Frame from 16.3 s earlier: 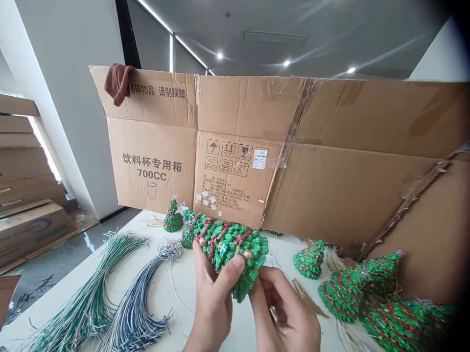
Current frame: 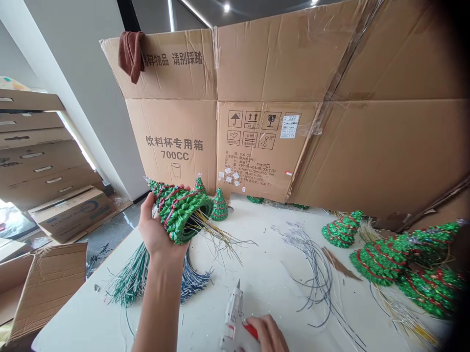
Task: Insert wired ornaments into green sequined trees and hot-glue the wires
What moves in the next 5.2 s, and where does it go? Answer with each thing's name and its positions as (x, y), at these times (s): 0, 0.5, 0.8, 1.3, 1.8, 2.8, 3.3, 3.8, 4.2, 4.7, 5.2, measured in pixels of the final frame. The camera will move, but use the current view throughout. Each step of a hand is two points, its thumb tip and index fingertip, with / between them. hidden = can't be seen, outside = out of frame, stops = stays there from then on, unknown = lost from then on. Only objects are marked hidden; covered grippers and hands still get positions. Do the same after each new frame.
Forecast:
green sequined Christmas tree: (179, 210) (180, 209) (181, 210) (191, 214) (191, 212) (189, 215) (190, 215) (192, 215) (211, 218) (232, 229) (210, 218)
left hand: (154, 192)/(169, 185) (154, 193)/(172, 186) (155, 193)/(174, 185) (167, 195)/(183, 188) (168, 195)/(183, 189) (166, 195)/(180, 188) (167, 193)/(180, 185) (169, 194)/(183, 185) (186, 194)/(200, 187) (210, 197)/(225, 193) (187, 195)/(201, 187)

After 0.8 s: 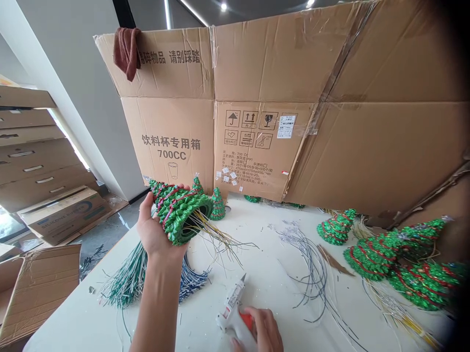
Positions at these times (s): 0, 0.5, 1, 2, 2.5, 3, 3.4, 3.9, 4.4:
green sequined Christmas tree: (179, 209) (189, 213) (189, 212) (187, 214) (188, 214) (190, 214) (209, 217) (230, 228) (209, 217)
left hand: (152, 192)/(171, 184) (165, 194)/(181, 187) (166, 195)/(181, 188) (163, 194)/(178, 187) (165, 192)/(178, 184) (167, 193)/(180, 184) (184, 193)/(198, 186) (208, 196)/(223, 192) (184, 194)/(199, 186)

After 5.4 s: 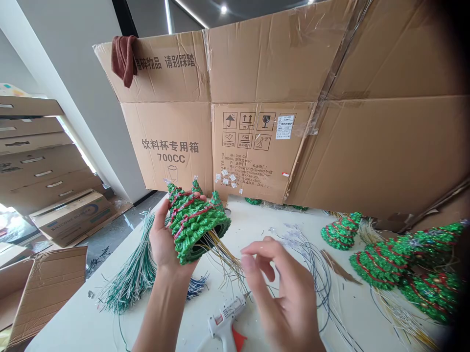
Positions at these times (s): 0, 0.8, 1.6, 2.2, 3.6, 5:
right hand: (248, 255)/(241, 260) (284, 242)/(287, 251) (275, 243)/(272, 237) outside (276, 244)/(253, 241) (235, 300)/(258, 301)

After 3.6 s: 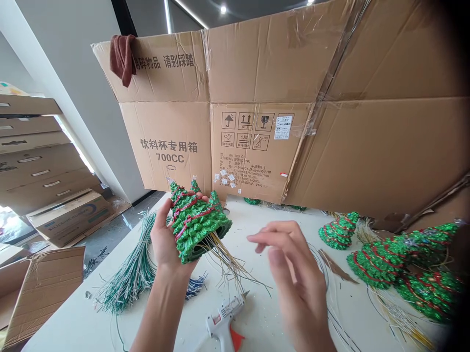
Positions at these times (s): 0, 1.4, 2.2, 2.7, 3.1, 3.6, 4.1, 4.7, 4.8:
right hand: (273, 244)/(250, 241) (231, 299)/(255, 300) (309, 241)/(293, 299) (261, 241)/(270, 263) (301, 259)/(262, 228) (278, 345)/(235, 318) (359, 269)/(284, 195) (255, 311)/(241, 268) (251, 282)/(250, 232)

